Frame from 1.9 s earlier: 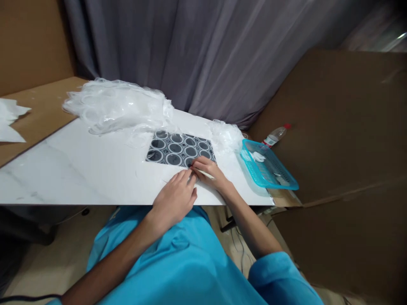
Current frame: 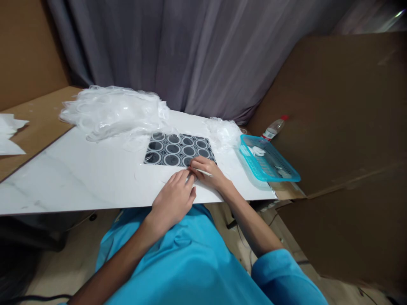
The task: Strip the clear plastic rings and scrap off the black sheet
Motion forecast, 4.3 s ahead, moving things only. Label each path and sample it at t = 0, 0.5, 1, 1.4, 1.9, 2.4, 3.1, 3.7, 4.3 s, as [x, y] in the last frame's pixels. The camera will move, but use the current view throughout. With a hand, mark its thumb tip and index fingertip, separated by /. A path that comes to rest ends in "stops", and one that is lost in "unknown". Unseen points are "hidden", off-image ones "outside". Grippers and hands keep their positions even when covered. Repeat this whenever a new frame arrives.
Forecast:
slim pale craft knife: [202, 172] [203, 156] [222, 131] [231, 130] [187, 143] [183, 149] [176, 160] [186, 150] [185, 151]
clear plastic ring: [188, 162] [195, 156] [215, 135] hidden hidden hidden hidden hidden hidden
left hand: [195, 186]/[197, 179] [194, 187]/[197, 175] [194, 187]/[197, 175] [175, 179]/[179, 168] [173, 182]/[177, 173] stops
right hand: [191, 168]/[191, 173] [198, 152]/[197, 156] [216, 131]/[215, 134] [222, 133]/[224, 135] [173, 157]/[178, 158] [171, 161]/[176, 163] [173, 163]/[176, 168] [175, 156]/[180, 162] [174, 160]/[176, 162]

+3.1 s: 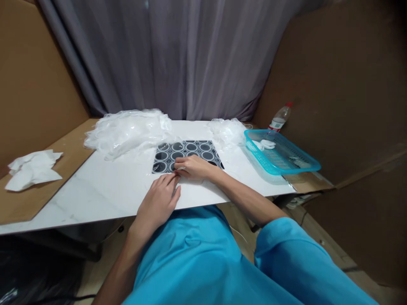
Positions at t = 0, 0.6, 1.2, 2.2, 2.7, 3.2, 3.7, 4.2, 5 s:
slim pale craft knife: [179, 167] [187, 156] [187, 157] [185, 155] [184, 156] [179, 164] [182, 158] [182, 157] [177, 159]

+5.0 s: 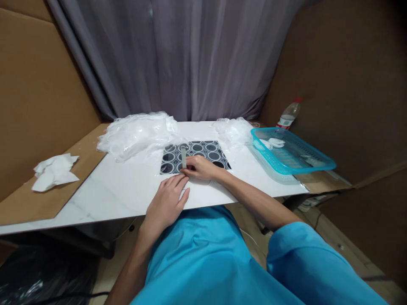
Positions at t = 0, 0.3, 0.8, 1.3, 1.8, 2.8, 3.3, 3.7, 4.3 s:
slim pale craft knife: [184, 160] [187, 165] [192, 155] [193, 155] [190, 163] [189, 169] [190, 166] [190, 166] [186, 170]

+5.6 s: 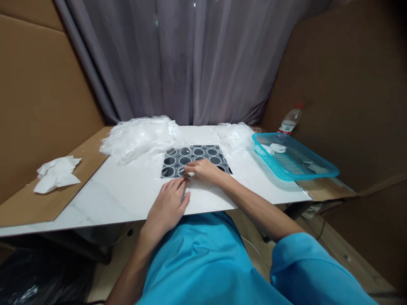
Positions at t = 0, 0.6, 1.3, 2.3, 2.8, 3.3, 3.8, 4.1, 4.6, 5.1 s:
slim pale craft knife: [190, 175] [192, 167] [192, 168] [193, 169] [195, 166] [195, 160] [193, 161] [191, 171] [192, 164] [193, 159]

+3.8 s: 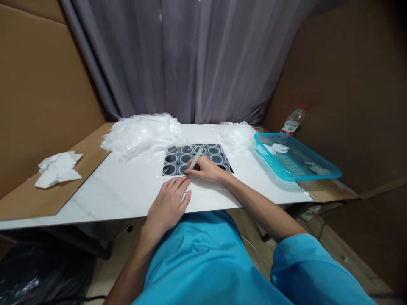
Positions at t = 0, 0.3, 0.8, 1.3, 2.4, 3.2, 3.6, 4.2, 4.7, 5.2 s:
slim pale craft knife: [195, 159] [192, 169] [194, 162] [195, 157] [191, 174] [190, 177] [192, 168] [226, 137] [243, 132] [219, 140]
clear plastic ring: [184, 169] [184, 169] [184, 169] [184, 169] [184, 169] [185, 169] [187, 166] [216, 146] [236, 141] hidden
right hand: [186, 171]/[188, 174] [186, 173]/[189, 177] [186, 171]/[187, 174] [186, 170]/[188, 173] [187, 175]/[190, 179] [189, 175]/[188, 176] [190, 167]/[190, 170] [215, 139]/[216, 143] [239, 136]/[242, 138] [206, 149]/[209, 154]

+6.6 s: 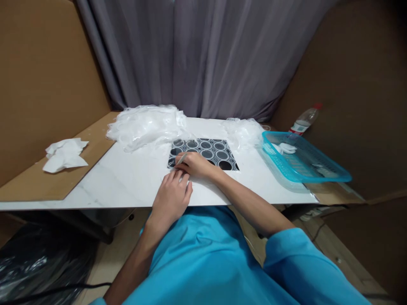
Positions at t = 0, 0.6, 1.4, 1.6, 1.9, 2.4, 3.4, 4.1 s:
slim pale craft knife: [180, 161] [192, 125] [192, 140] [187, 144] [218, 134] [238, 143] [243, 142] [242, 143]
clear plastic scrap: [175, 162] [183, 139] hidden hidden hidden hidden hidden hidden
left hand: [190, 182]/[192, 178] [190, 182]/[192, 173] [188, 181]/[187, 172] [188, 181]/[187, 171] [188, 178]/[190, 168] [237, 172]/[235, 167] [237, 170]/[239, 165] [237, 170]/[239, 165]
right hand: [176, 164]/[179, 168] [189, 129]/[188, 132] [181, 155]/[184, 158] [176, 158]/[181, 160] [206, 145]/[211, 148] [227, 151]/[229, 153] [234, 153]/[238, 156] [234, 153]/[237, 156]

